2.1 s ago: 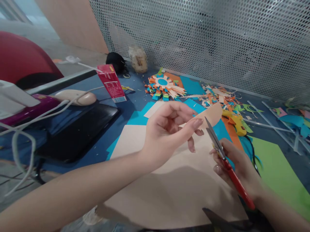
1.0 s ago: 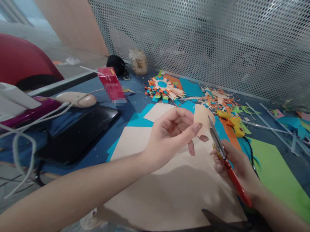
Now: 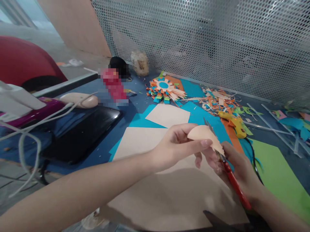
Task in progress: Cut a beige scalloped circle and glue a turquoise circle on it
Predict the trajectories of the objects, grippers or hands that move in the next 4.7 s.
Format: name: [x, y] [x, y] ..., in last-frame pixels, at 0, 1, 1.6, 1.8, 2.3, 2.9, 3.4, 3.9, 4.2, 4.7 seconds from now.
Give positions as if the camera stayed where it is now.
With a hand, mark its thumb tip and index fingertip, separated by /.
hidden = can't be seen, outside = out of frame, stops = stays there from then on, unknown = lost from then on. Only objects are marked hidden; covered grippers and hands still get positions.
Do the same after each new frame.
folded beige scalloped paper circle: [206, 136] [201, 120] [188, 109] [200, 107] [205, 114] [205, 114] [206, 114] [205, 115] [203, 114] [205, 119]
red-handled scissors: [226, 165] [227, 158] [228, 157] [228, 160] [227, 162] [227, 163] [228, 162] [225, 162] [224, 163] [222, 163]
left hand: [215, 141]/[213, 149] [207, 123]/[191, 128] [197, 115]/[186, 117] [197, 115]/[193, 119] [204, 119]/[196, 128] [202, 120]/[198, 128] [202, 120]/[199, 129] [202, 120]/[195, 132] [203, 118]/[191, 134] [209, 124]/[192, 138]
right hand: [211, 163]/[220, 164] [211, 158]/[216, 158] [213, 156]/[216, 157] [213, 160]/[215, 157] [212, 163]/[217, 161] [212, 164]/[213, 158] [212, 163]/[214, 158] [208, 164]/[217, 161] stops

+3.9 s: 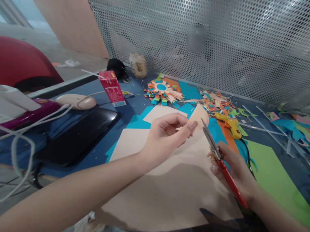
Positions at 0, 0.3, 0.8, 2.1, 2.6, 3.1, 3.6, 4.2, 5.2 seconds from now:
folded beige scalloped paper circle: [200, 117] [198, 115] [200, 120] [197, 133] [197, 136] [201, 144] [205, 145] [189, 117] [197, 115]
red-handled scissors: [220, 162] [219, 163] [218, 163] hidden [223, 165] [224, 166] [224, 167] [224, 159] [223, 163]
left hand: [197, 121]/[190, 133] [198, 119]/[187, 135] [204, 125]/[187, 139] [206, 134]/[197, 148] [209, 140]/[201, 156] [214, 146]/[191, 167] [214, 140]/[193, 162] [192, 114]/[190, 121] [193, 119]/[187, 131]

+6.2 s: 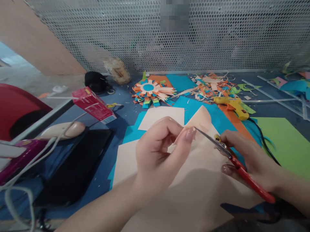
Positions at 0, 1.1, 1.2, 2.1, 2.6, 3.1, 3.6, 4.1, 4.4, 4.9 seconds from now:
folded beige scalloped paper circle: [200, 121] [201, 122] [201, 121] [200, 121] [200, 121] [200, 122] [199, 122] [195, 130] [198, 135] [199, 147]
left hand: [191, 127]/[185, 149] [191, 129]/[183, 149] [192, 129]/[183, 149] [190, 127]/[187, 146] [189, 128]/[189, 144] [191, 128]/[188, 146] [191, 127]/[191, 146] [202, 136]/[201, 158] [213, 141]/[206, 161] [218, 155]/[240, 186]
right hand: [217, 163]/[224, 155] [215, 163]/[225, 156] [215, 163]/[225, 157] [215, 163]/[224, 156] [216, 163]/[223, 155] [214, 164]/[226, 156] [212, 161]/[226, 155] [214, 157]/[227, 154] [215, 156]/[227, 154] [212, 158]/[227, 159]

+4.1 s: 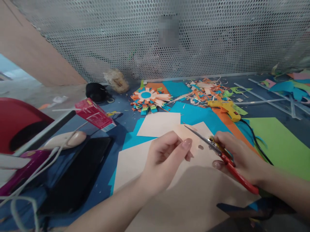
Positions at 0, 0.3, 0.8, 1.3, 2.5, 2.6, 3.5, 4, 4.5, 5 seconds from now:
folded beige scalloped paper circle: [186, 133] [189, 138] [189, 148] [188, 140] [171, 122] [179, 125] [187, 132] [189, 138] [191, 147] [188, 151]
red-handled scissors: [223, 156] [223, 155] [222, 160] [221, 159] [224, 153] [225, 154] [224, 157] [224, 157] [224, 162] [222, 163]
left hand: [192, 138]/[192, 158] [201, 142]/[198, 160] [205, 154]/[225, 180] [192, 141]/[220, 173] [179, 129]/[181, 147] [181, 131]/[181, 152] [186, 140]/[184, 162] [193, 142]/[193, 168] [204, 148]/[206, 182] [207, 154]/[207, 190]

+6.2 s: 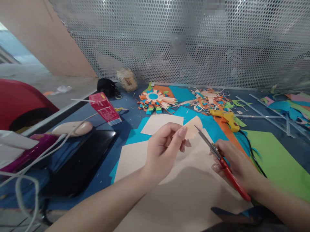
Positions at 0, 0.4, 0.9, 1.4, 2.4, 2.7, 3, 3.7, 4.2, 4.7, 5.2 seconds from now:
folded beige scalloped paper circle: [194, 128] [193, 127] [196, 138] [197, 144] [193, 131] [186, 121] [187, 127] [186, 131] [187, 131] [186, 126] [188, 128]
left hand: [190, 127]/[185, 140] [191, 126]/[185, 141] [201, 139]/[194, 158] [197, 145]/[193, 167] [197, 131]/[190, 149] [190, 127]/[182, 142] [188, 131]/[180, 145] [182, 135]/[181, 150] [186, 131]/[183, 147] [186, 127]/[177, 145] [184, 128]/[178, 146]
right hand: [212, 159]/[217, 161] [212, 160]/[217, 161] [212, 159]/[219, 161] [210, 160]/[218, 163] [212, 156]/[220, 160] [212, 155]/[218, 158] [208, 160]/[220, 160] [207, 163]/[221, 162] stops

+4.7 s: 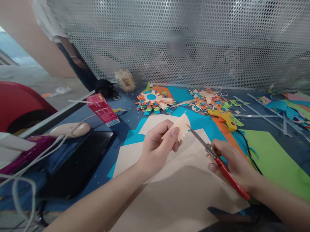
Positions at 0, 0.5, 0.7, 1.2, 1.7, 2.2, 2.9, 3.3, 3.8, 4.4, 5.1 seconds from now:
folded beige scalloped paper circle: [182, 126] [184, 128] [184, 128] [184, 128] [184, 129] [189, 138] [193, 143] [187, 132] [180, 130] [183, 138] [181, 138]
left hand: [181, 127]/[173, 145] [180, 128]/[175, 146] [180, 128]/[175, 147] [178, 129]/[175, 148] [181, 129]/[175, 147] [192, 137]/[184, 156] [198, 144]/[198, 167] [192, 138]/[185, 152] [183, 137]/[171, 149] [186, 143]/[175, 155] [182, 144]/[174, 155]

